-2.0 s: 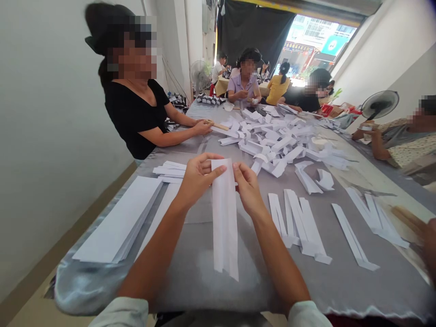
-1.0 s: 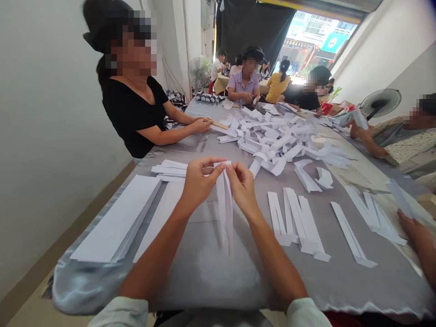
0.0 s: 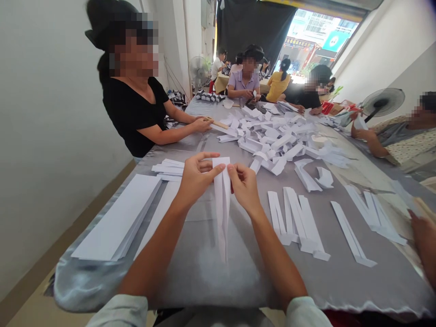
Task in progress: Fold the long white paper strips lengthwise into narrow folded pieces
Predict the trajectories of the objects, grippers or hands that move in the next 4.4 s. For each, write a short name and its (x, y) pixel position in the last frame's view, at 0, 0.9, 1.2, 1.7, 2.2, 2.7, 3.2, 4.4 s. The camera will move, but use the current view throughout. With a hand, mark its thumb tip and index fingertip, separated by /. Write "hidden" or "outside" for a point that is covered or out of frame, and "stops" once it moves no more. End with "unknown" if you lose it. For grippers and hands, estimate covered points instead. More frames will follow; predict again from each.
folded white paper strip: (223, 204) (222, 190) (211, 171) (225, 181) (218, 174) (224, 192) (226, 195) (222, 185)
left hand: (229, 165)/(222, 156) (214, 158)/(210, 160) (196, 150)/(192, 149) (208, 155)/(204, 154) (197, 150)/(193, 149) (227, 166)/(225, 163) (231, 171)/(229, 165) (228, 171)/(224, 171)
right hand: (228, 164)/(230, 180) (224, 186)/(216, 182) (239, 190)/(228, 185) (237, 185)/(233, 186) (250, 193)/(244, 197) (231, 167)/(228, 175) (231, 166)/(232, 177) (225, 168)/(230, 182)

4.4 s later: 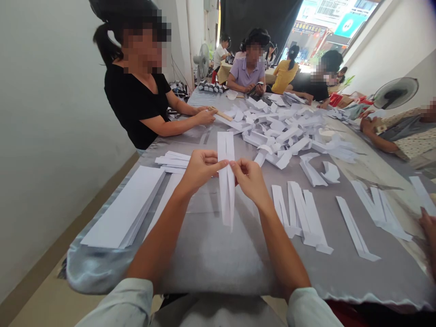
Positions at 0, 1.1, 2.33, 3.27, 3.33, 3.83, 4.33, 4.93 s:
folded white paper strip: (227, 177) (224, 173) (223, 158) (223, 150) (219, 148) (219, 152) (229, 176) (234, 215)
right hand: (230, 160)/(235, 174) (227, 163)/(232, 177) (221, 173)/(230, 185) (216, 204)/(222, 207) (215, 210)/(221, 212) (212, 195)/(221, 202) (232, 175)/(228, 174) (252, 244)/(233, 221)

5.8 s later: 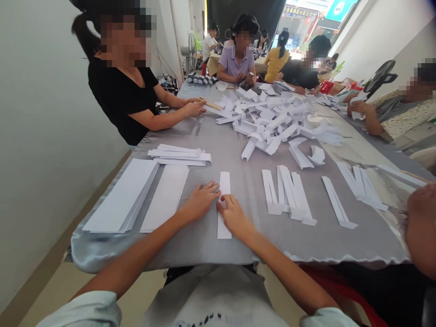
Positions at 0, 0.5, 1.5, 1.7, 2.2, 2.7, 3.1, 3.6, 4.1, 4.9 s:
folded white paper strip: (225, 203) (225, 204) (225, 203) (226, 204) (225, 203) (225, 203) (223, 206) (224, 206) (220, 213) (215, 195)
left hand: (206, 199)/(221, 195) (222, 207)/(222, 196) (223, 172)/(219, 171) (233, 211)/(225, 198) (233, 185)/(225, 184) (231, 167)/(227, 172) (228, 192)/(229, 188) (227, 190)/(228, 187) (207, 191)/(214, 189) (221, 199)/(213, 176)
right hand: (223, 207)/(216, 204) (223, 236)/(216, 233) (225, 239)/(215, 230) (226, 240)/(216, 231) (224, 241)/(216, 229) (229, 240)/(216, 230) (234, 224)/(221, 210) (232, 257)/(223, 239) (211, 258)/(216, 228) (214, 243)/(217, 212)

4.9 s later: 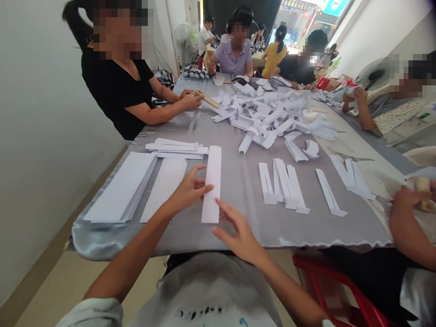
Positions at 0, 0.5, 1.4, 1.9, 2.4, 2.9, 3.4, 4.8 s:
folded white paper strip: (213, 184) (222, 121) (212, 129) (207, 145) (202, 169) (205, 171) (292, 162) (288, 182)
flat white paper sheet: (164, 187) (164, 187) (164, 187) (164, 187) (164, 187) (164, 187) (164, 187) (193, 150)
left hand: (218, 188)/(210, 167) (225, 151)/(224, 128) (211, 133)/(211, 130) (209, 131)/(208, 140) (211, 136)/(211, 143) (214, 138)/(217, 145) (175, 177)/(168, 170) (186, 161)/(186, 149)
right hand: (212, 229)/(214, 200) (224, 153)/(225, 133) (220, 134)/(216, 132) (216, 138)/(213, 138) (213, 141)/(213, 148) (216, 145)/(215, 154) (306, 172)/(311, 169) (216, 159)/(225, 148)

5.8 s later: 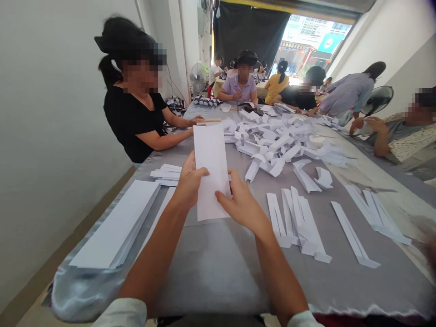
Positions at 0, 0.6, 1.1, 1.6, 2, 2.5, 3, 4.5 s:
flat white paper sheet: (211, 172) (208, 173) (202, 164) (204, 162) (206, 176) (207, 165) (207, 159) (215, 186)
left hand: (211, 173)/(211, 150) (200, 151)/(216, 147) (194, 151)/(210, 152) (208, 155)/(207, 156) (200, 148)/(216, 159) (200, 155)/(184, 145) (218, 162)/(215, 155) (223, 181)/(234, 161)
right hand: (218, 192)/(219, 176) (194, 199)/(213, 174) (205, 199)/(204, 173) (199, 195)/(208, 178) (211, 179)/(208, 181) (218, 173)/(215, 176) (217, 175)/(214, 167) unknown

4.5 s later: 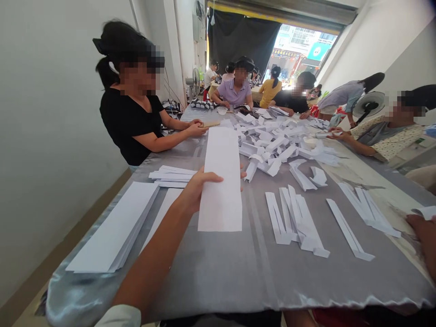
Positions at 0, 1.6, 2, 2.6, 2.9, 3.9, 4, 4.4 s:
flat white paper sheet: (221, 180) (226, 176) (227, 177) (223, 171) (217, 177) (232, 159) stops
left hand: (227, 178)/(235, 159) (233, 174)/(220, 147) (236, 177)/(221, 147) (232, 178)/(224, 142) (224, 191)/(228, 157) (203, 154)/(196, 150) (201, 153)/(196, 149) (201, 157)/(195, 153)

